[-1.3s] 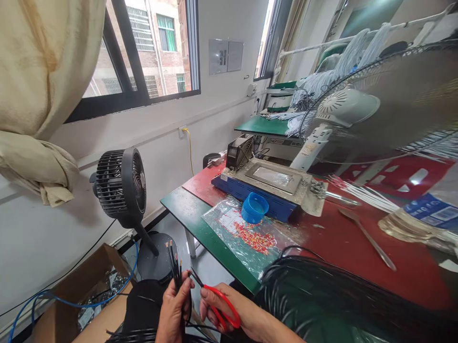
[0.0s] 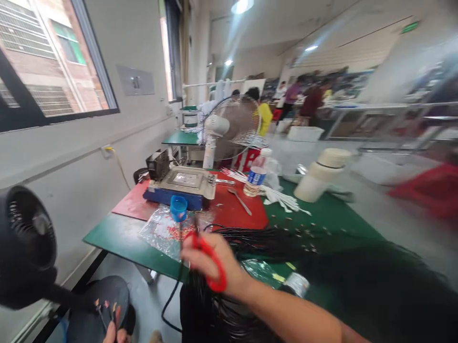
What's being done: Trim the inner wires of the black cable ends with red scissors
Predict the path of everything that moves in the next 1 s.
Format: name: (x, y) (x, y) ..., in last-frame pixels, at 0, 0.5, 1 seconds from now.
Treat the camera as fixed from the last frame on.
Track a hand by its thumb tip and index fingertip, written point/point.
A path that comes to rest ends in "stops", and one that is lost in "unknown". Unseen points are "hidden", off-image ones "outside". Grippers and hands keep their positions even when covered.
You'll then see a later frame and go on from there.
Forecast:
red scissors: (205, 255) (282, 223) (154, 301)
bunch of black cables: (113, 321) (119, 310) (119, 325)
single black cable: (170, 297) (217, 236) hidden
right hand: (184, 253)/(188, 261) (261, 219)/(268, 227) (133, 309)/(137, 314)

